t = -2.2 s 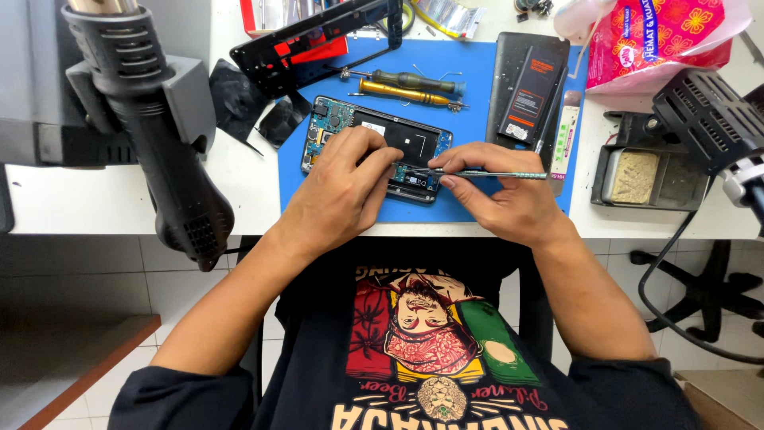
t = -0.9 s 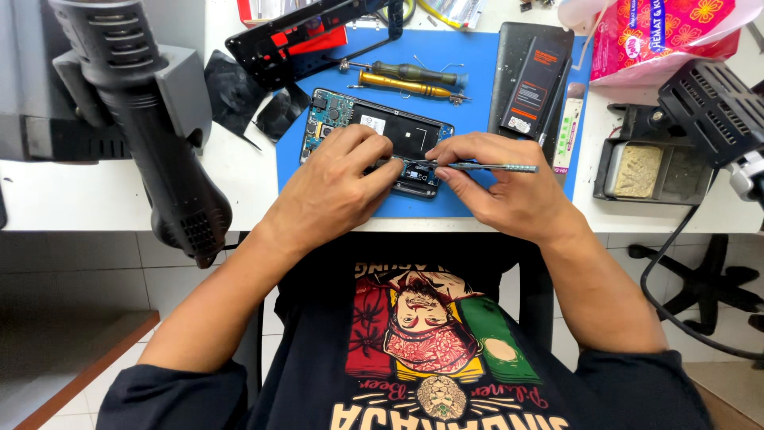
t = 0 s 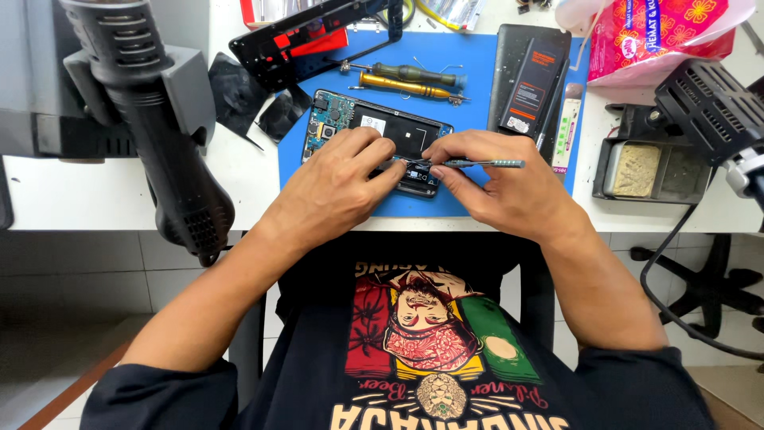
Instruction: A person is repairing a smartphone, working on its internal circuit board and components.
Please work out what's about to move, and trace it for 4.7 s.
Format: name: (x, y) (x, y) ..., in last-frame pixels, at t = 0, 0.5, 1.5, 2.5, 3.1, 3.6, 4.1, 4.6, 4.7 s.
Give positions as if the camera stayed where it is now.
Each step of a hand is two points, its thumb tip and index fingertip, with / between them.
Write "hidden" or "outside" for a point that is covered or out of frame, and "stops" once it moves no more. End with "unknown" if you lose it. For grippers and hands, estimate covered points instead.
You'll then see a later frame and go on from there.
left hand: (391, 167)/(398, 167) (394, 169)/(396, 170) (392, 169)/(397, 167) (396, 178)/(396, 178) (385, 158)/(380, 150) (394, 156)/(395, 161) stops

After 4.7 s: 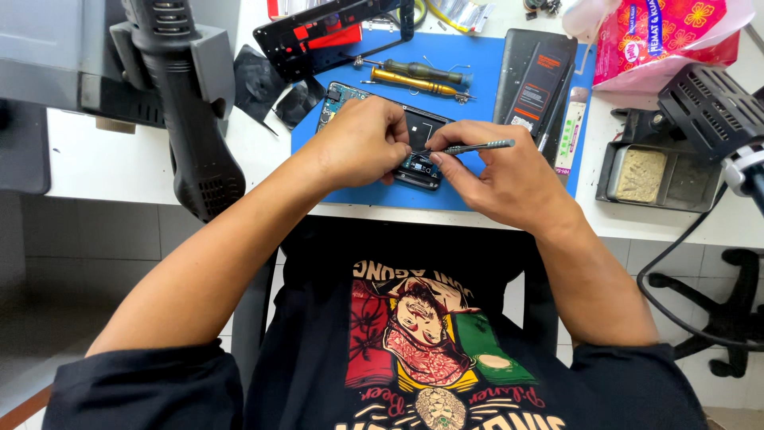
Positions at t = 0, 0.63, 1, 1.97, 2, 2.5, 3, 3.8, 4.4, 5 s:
thin metal pry tool: (464, 148) (465, 151) (463, 153) (464, 144) (464, 144) (463, 143) (461, 141) (461, 141) (485, 140) (490, 179)
right hand: (437, 156)/(430, 153) (436, 156)/(434, 154) (435, 156)/(432, 155) (434, 151)/(435, 150) (434, 151)/(435, 151) (431, 152)/(432, 152) (428, 151)/(429, 151) (430, 151)/(430, 150) (450, 143)/(453, 139) (455, 176)/(460, 172)

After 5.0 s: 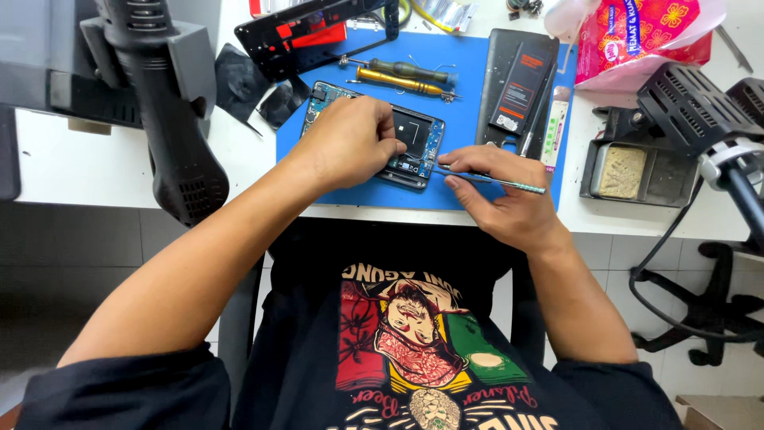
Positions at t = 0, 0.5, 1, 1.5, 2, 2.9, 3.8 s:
thin metal pry tool: (480, 178) (479, 169) (485, 163) (483, 167) (480, 165) (482, 163) (482, 157)
right hand: (445, 175)/(450, 171) (444, 166)/(448, 168) (443, 161)/(451, 161) (446, 163)/(453, 163) (445, 162)/(452, 163) (445, 160)/(454, 161) (447, 156)/(455, 157)

